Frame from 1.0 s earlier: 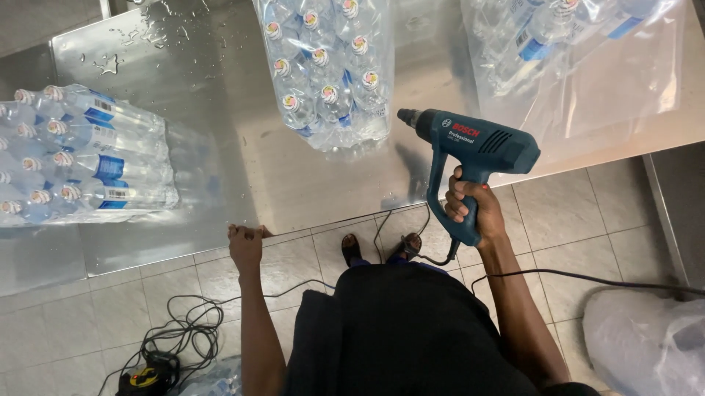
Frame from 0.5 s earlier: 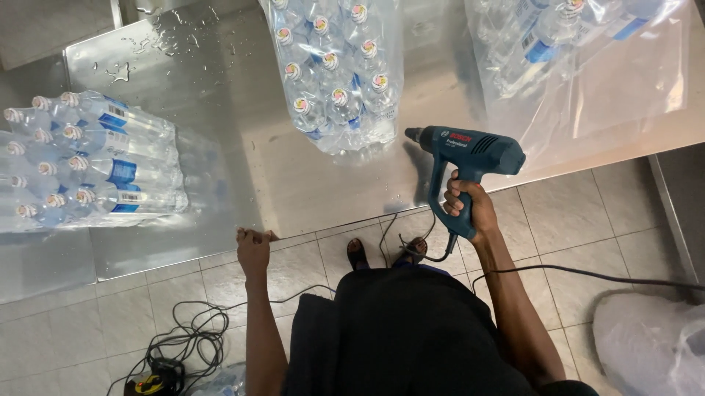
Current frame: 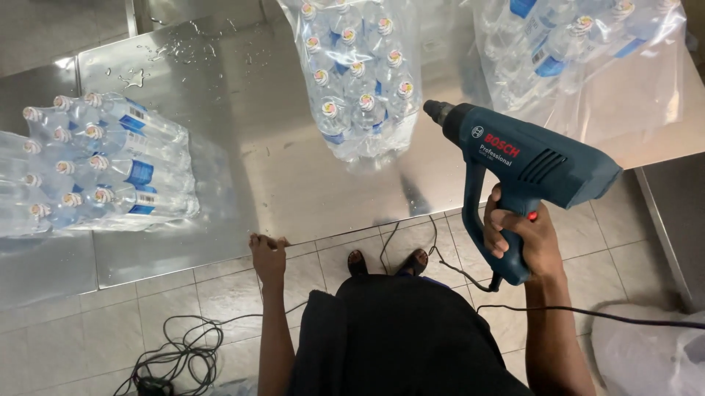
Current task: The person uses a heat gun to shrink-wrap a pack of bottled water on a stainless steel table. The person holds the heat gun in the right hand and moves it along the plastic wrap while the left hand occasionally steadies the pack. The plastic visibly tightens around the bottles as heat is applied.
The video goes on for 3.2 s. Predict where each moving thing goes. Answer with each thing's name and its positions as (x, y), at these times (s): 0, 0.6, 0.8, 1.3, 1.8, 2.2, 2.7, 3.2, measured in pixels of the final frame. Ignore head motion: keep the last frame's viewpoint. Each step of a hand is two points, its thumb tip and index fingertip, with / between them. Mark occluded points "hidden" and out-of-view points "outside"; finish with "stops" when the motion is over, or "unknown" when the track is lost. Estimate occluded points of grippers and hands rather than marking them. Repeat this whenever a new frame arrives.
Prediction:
teal Bosch heat gun: (513, 162) (422, 203) (386, 202) (344, 201) (314, 209) (320, 211) (326, 217) (344, 218)
left hand: (283, 238)/(272, 239) (277, 243)/(259, 235) (276, 244)/(257, 235) (276, 246)/(257, 235) (276, 249)/(257, 234) (273, 251)/(259, 234) stops
right hand: (490, 218)/(489, 197) (406, 251)/(400, 233) (373, 249)/(367, 245) (344, 248)/(353, 274) (316, 252)/(336, 218) (328, 252)/(336, 236) (334, 256)/(342, 234) (351, 255)/(361, 234)

